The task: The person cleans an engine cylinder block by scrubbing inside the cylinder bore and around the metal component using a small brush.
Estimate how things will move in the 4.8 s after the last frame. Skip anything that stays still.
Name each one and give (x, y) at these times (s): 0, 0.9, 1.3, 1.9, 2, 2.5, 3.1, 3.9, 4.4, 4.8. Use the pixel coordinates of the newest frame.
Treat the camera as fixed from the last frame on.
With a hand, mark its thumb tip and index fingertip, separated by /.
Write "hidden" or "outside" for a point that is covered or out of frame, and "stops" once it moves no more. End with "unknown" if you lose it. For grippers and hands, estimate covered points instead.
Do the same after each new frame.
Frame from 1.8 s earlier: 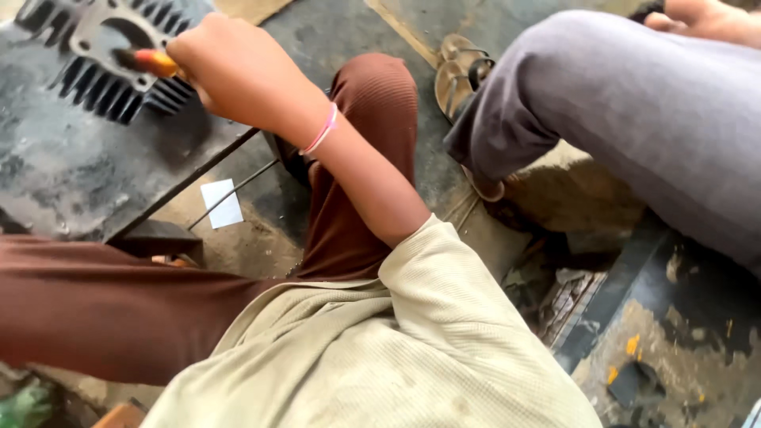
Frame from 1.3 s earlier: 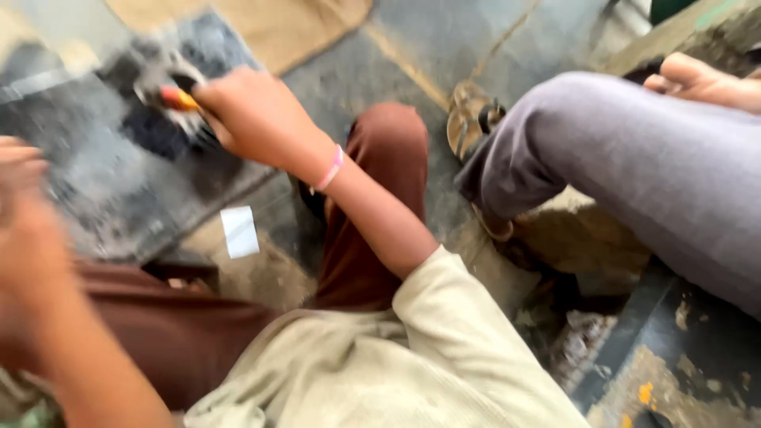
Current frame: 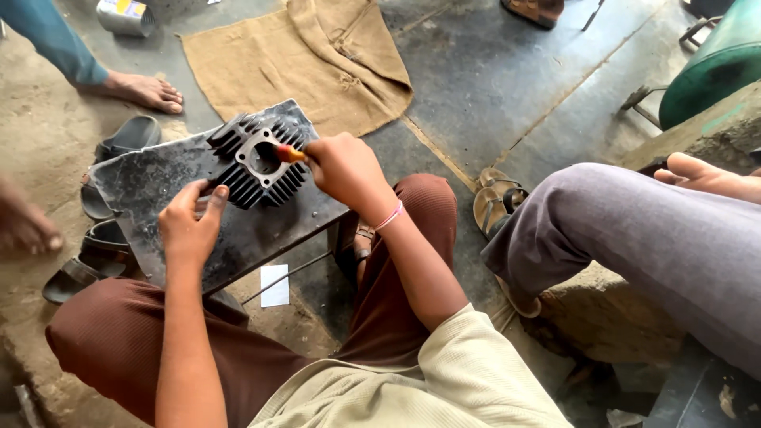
small brush with yellow handle and red band: (295, 155) (309, 171) (307, 185) (309, 183) (315, 182) (306, 168) (274, 173) (284, 171) (292, 170) (282, 159)
left hand: (226, 188)/(210, 184) (263, 201)/(231, 179) (276, 213)/(240, 180) (280, 225)/(237, 177) (278, 224)/(236, 177) (275, 217)/(220, 173) (260, 212)/(210, 164) (260, 210)/(210, 166) (258, 213)/(202, 173) (256, 211)/(202, 170)
right hand: (307, 161)/(309, 164) (327, 178)/(322, 168) (326, 194)/(323, 182) (332, 193)/(326, 181) (335, 193)/(328, 182) (324, 192)/(319, 184) (297, 182)/(287, 171) (305, 179)/(295, 166) (318, 175)/(311, 161) (299, 168)/(293, 155)

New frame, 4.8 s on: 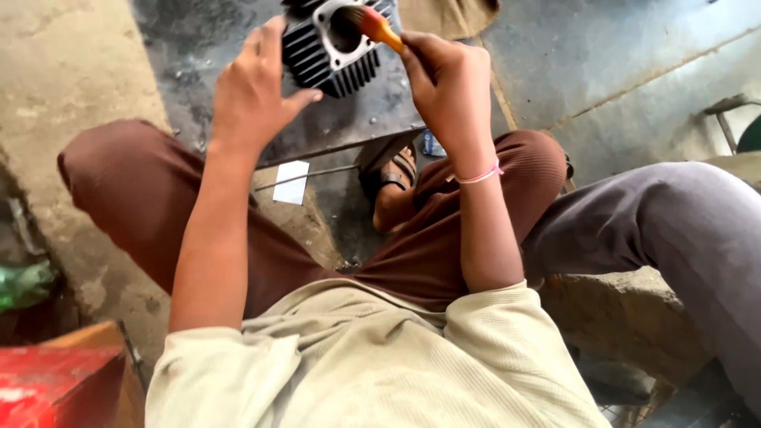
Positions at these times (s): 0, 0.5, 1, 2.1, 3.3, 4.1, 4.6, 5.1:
small brush with yellow handle and red band: (383, 32) (379, 33) (364, 57) (390, 34) (373, 46) (378, 49) stops
left hand: (316, 94)/(274, 19) (318, 90)/(274, 9) (320, 91)/(276, 10) (326, 82)/(290, 4) (316, 69)/(283, 17) (291, 39)/(265, 16) (297, 45)/(279, 29) (297, 46)/(284, 34)
right hand: (399, 51)/(397, 32) (401, 57)/(399, 39) (389, 72)/(386, 53) (400, 55)/(400, 42) (388, 66)/(387, 54) (390, 68)/(389, 54) (394, 70)/(393, 54) (396, 65)/(395, 47)

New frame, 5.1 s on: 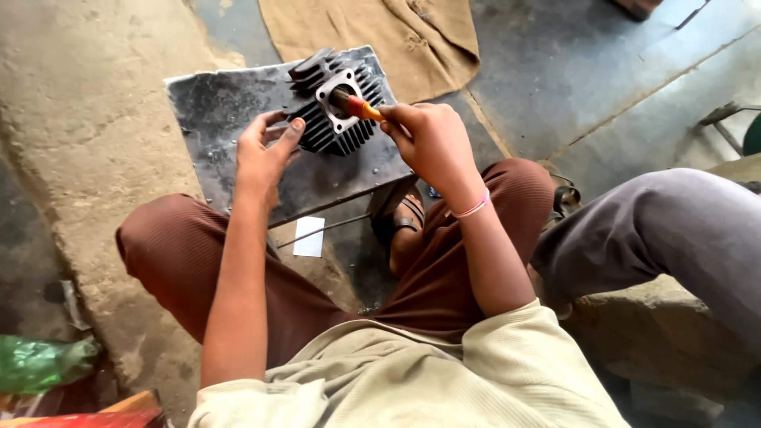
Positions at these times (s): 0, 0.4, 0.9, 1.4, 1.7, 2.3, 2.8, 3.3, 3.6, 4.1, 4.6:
left hand: (298, 120)/(287, 112) (300, 120)/(285, 108) (302, 119)/(283, 105) (304, 124)/(263, 92) (321, 123)/(275, 87) (309, 119)/(264, 94) (307, 118)/(269, 95) (306, 126)/(271, 104) (305, 125)/(269, 103) stops
right hand: (381, 125)/(378, 111) (382, 123)/(382, 112) (380, 126)/(379, 114) (377, 128)/(378, 123) (391, 130)/(391, 122) (381, 123)/(380, 110) (372, 128)/(371, 115) (378, 121)/(380, 111) (382, 120)/(385, 112) (384, 116)/(385, 109) (381, 120)/(377, 111)

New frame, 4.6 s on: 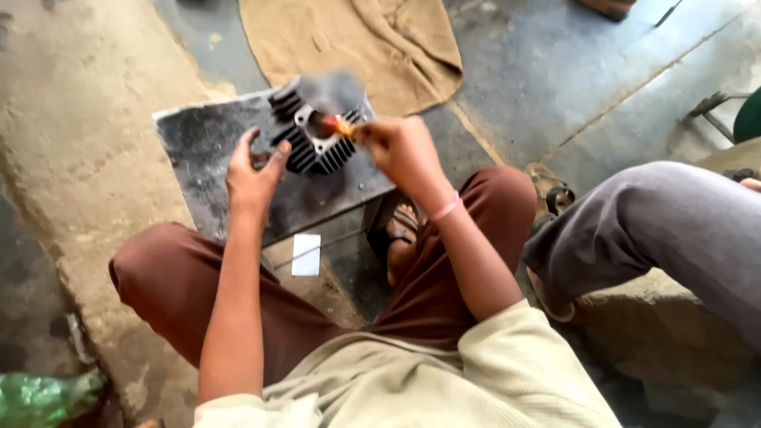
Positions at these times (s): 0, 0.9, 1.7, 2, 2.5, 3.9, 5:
small brush with yellow handle and red band: (342, 126) (334, 144) (353, 125) (338, 141) (336, 137) (340, 128) (338, 124)
right hand: (358, 142)/(353, 134) (352, 157)/(346, 144) (365, 140)/(361, 130) (360, 153)/(354, 141) (367, 155)/(358, 149) (356, 142)/(351, 129) (356, 143)/(349, 127)

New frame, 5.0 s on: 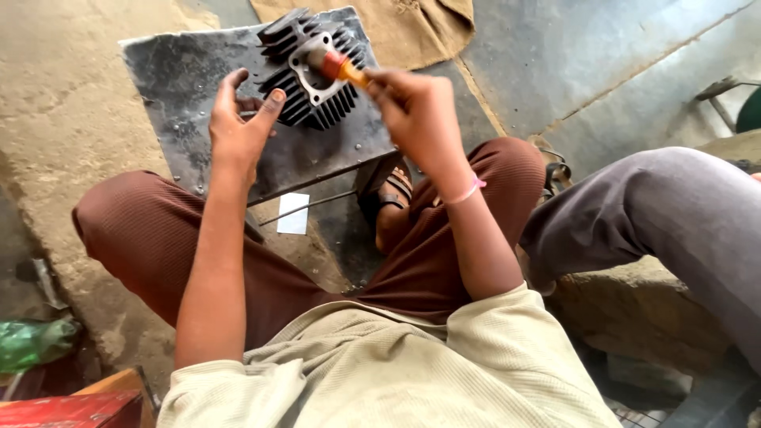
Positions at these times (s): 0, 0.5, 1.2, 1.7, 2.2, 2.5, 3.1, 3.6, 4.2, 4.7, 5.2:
small brush with yellow handle and red band: (345, 70) (351, 84) (336, 88) (338, 88) (345, 84) (353, 87) (342, 88) (355, 78) (356, 81) (334, 89) (350, 89)
left hand: (281, 93)/(245, 69) (284, 95)/(247, 70) (283, 96)/(248, 72) (285, 100)/(253, 80) (283, 99)/(255, 79) (289, 100)/(256, 81) (287, 100)/(255, 76) stops
right hand: (363, 95)/(357, 76) (370, 94)/(365, 82) (359, 99)/(354, 86) (357, 98)/(352, 84) (359, 96)/(357, 85) (368, 100)/(366, 90) (362, 109)/(356, 92) stops

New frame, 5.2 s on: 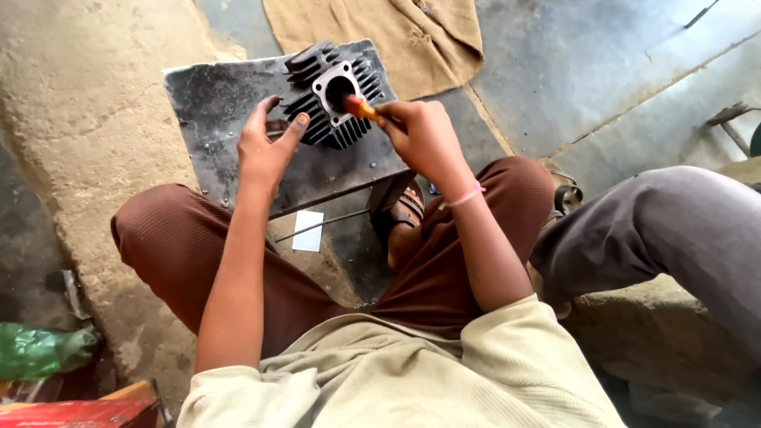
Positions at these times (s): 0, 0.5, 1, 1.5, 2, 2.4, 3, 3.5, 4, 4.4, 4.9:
small brush with yellow handle and red band: (364, 109) (357, 113) (361, 110) (355, 113) (353, 114) (350, 115) (373, 102) (350, 117) (356, 114) (358, 111) (349, 113)

